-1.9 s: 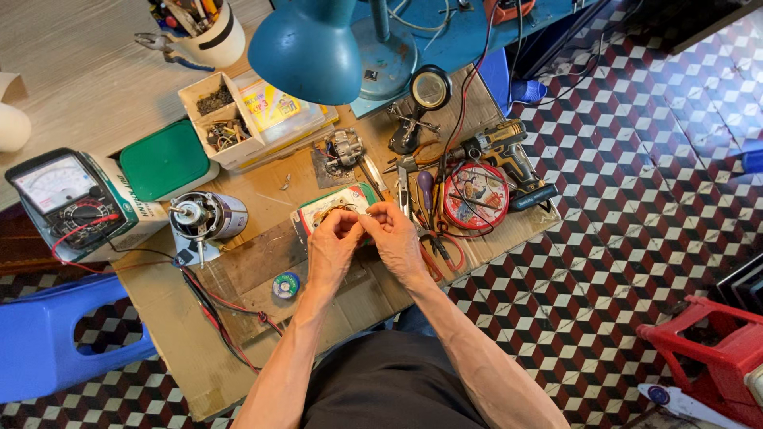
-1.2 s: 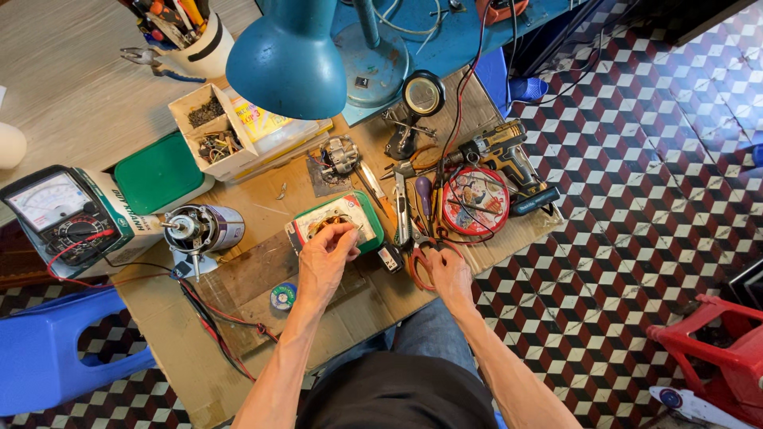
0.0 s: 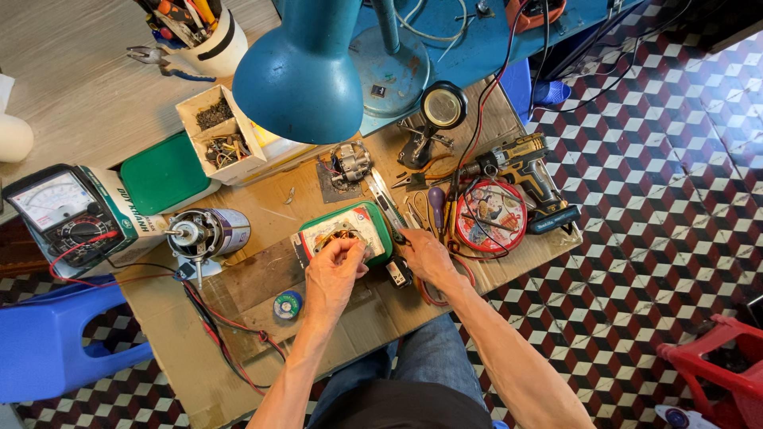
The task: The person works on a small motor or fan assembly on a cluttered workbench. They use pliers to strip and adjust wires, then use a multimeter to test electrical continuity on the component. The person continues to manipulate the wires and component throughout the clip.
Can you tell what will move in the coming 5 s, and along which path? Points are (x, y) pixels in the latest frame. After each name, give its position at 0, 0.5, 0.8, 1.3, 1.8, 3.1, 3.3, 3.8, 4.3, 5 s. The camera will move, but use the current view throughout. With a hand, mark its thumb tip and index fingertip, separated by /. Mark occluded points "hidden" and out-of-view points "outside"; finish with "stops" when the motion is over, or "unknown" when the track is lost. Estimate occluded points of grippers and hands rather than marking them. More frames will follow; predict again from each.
yellow-handled wire stripper pliers: (451, 209) (451, 209) (449, 210) (504, 250) (421, 246) (411, 251) (412, 251) stops
copper-wound motor stator with lead wires: (339, 244) (340, 252) (342, 255) (350, 254) stops
left hand: (359, 244)/(364, 247) (363, 250)/(365, 250) (366, 253)/(368, 253) (374, 254)/(371, 250) (380, 253)/(377, 253) (384, 253)/(379, 251) (382, 254)/(379, 251) (381, 265)/(389, 257) stops
right hand: (404, 245)/(400, 228) (443, 228)/(457, 223) (441, 224)/(456, 215) (489, 249)/(457, 241) (418, 261)/(418, 250) (412, 266)/(412, 241) (413, 262)/(413, 240) (412, 266)/(414, 262) (416, 267)/(416, 264) (416, 265)/(416, 251)

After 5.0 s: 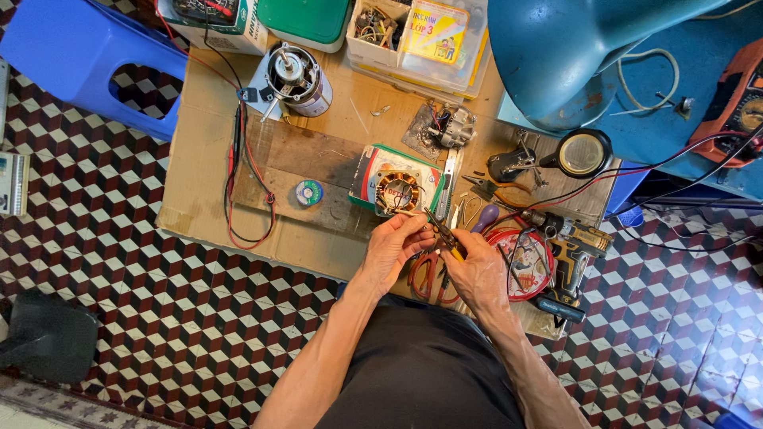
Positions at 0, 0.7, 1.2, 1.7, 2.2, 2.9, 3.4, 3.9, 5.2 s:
yellow-handled wire stripper pliers: (448, 240) (444, 238) (444, 237) (444, 237) (442, 237) (451, 218) (450, 212) (453, 204) (453, 195)
left hand: (417, 217)/(422, 220) (414, 217)/(422, 215) (415, 216)/(421, 214) (415, 216)/(420, 215) (414, 214)/(420, 216) (412, 211)/(427, 218) (418, 216)/(412, 199) (417, 217)/(413, 201) (416, 218)/(414, 208)
right hand: (442, 247)/(449, 235) (439, 251)/(450, 226) (439, 248)/(450, 228) (438, 247)/(448, 229) (436, 243)/(440, 236) (432, 225)/(434, 216) (428, 218)/(432, 211) (430, 212)/(431, 207) (429, 209)/(438, 194)

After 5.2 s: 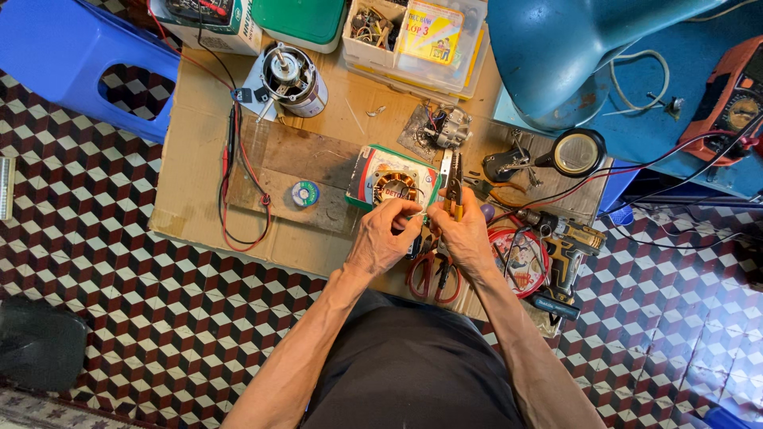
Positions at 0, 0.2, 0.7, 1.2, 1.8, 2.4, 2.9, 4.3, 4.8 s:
yellow-handled wire stripper pliers: (454, 195) (454, 195) (451, 235) (447, 243) (499, 270) (443, 250) (445, 240) (438, 232) (439, 232)
right hand: (430, 210)/(439, 195) (429, 207)/(439, 193) (437, 238)/(450, 226) (438, 246)/(444, 238) (500, 264)/(482, 260) (435, 256)/(445, 243) (435, 246)/(445, 234) (432, 241)/(443, 219) (431, 241)/(443, 218)

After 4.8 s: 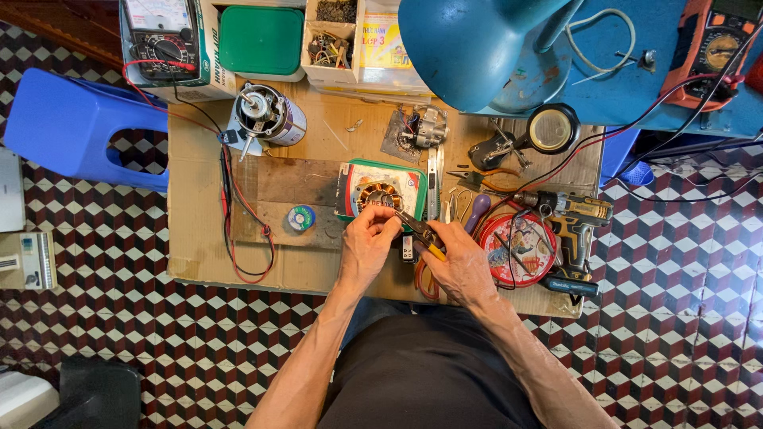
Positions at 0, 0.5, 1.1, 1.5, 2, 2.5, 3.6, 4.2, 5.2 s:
yellow-handled wire stripper pliers: (427, 238) (430, 238) (431, 238) (430, 238) (432, 236) (431, 231) (441, 206) (437, 205) (436, 190)
right hand: (420, 249)/(429, 224) (420, 246)/(432, 227) (420, 244)/(429, 233) (419, 244)/(429, 232) (432, 243)/(433, 234) (429, 235)/(428, 229) (419, 214)/(415, 210) (419, 219)/(417, 213) (416, 210)/(417, 198)

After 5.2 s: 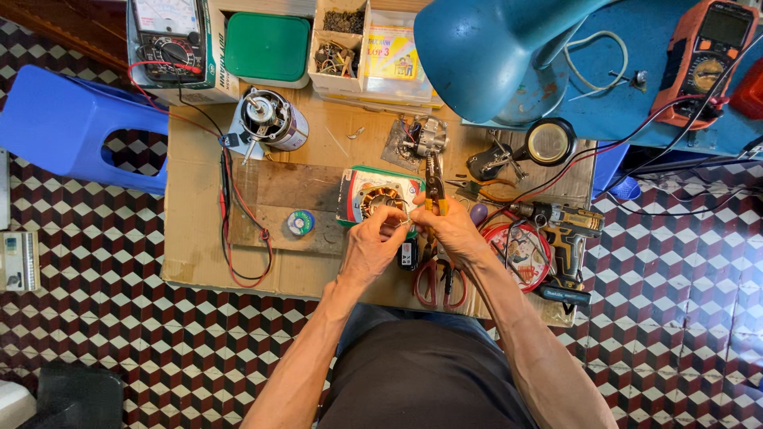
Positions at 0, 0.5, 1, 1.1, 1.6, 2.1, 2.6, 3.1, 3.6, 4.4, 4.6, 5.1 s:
yellow-handled wire stripper pliers: (436, 195) (432, 238) (436, 247) (439, 237) (437, 239) (425, 240) (421, 235) (420, 235) (420, 234) (420, 234) (419, 237) (432, 233)
left hand: (408, 225)/(402, 217) (399, 213)/(397, 211) stops
right hand: (417, 215)/(417, 204) (421, 241)/(427, 240) (423, 239)/(421, 255) (430, 243)/(427, 259) (428, 248)/(423, 265) (420, 247)/(427, 238) (416, 247)/(430, 228) (414, 246)/(429, 232) (414, 243)/(430, 233) (416, 240)/(426, 239) (413, 239)/(418, 242) (420, 231)/(420, 245)

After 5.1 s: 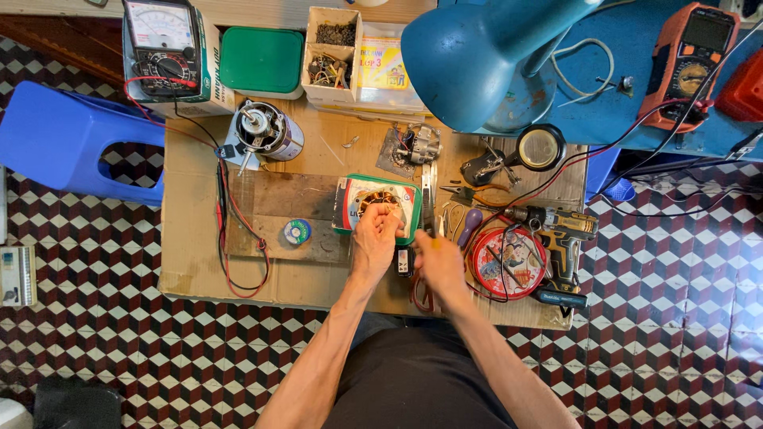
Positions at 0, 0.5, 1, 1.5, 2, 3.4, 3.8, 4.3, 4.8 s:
yellow-handled wire stripper pliers: (433, 236) (456, 224) (413, 217) (431, 217) (432, 219) (405, 240) (404, 241) (402, 243) (403, 251)
right hand: (420, 235)/(421, 248) (438, 235)/(436, 231) (403, 220)/(404, 210) (416, 222)/(415, 224) (414, 218)/(409, 226) (391, 243)/(413, 243) (392, 244)/(410, 247) (391, 244)/(408, 253) (398, 249)/(407, 253)

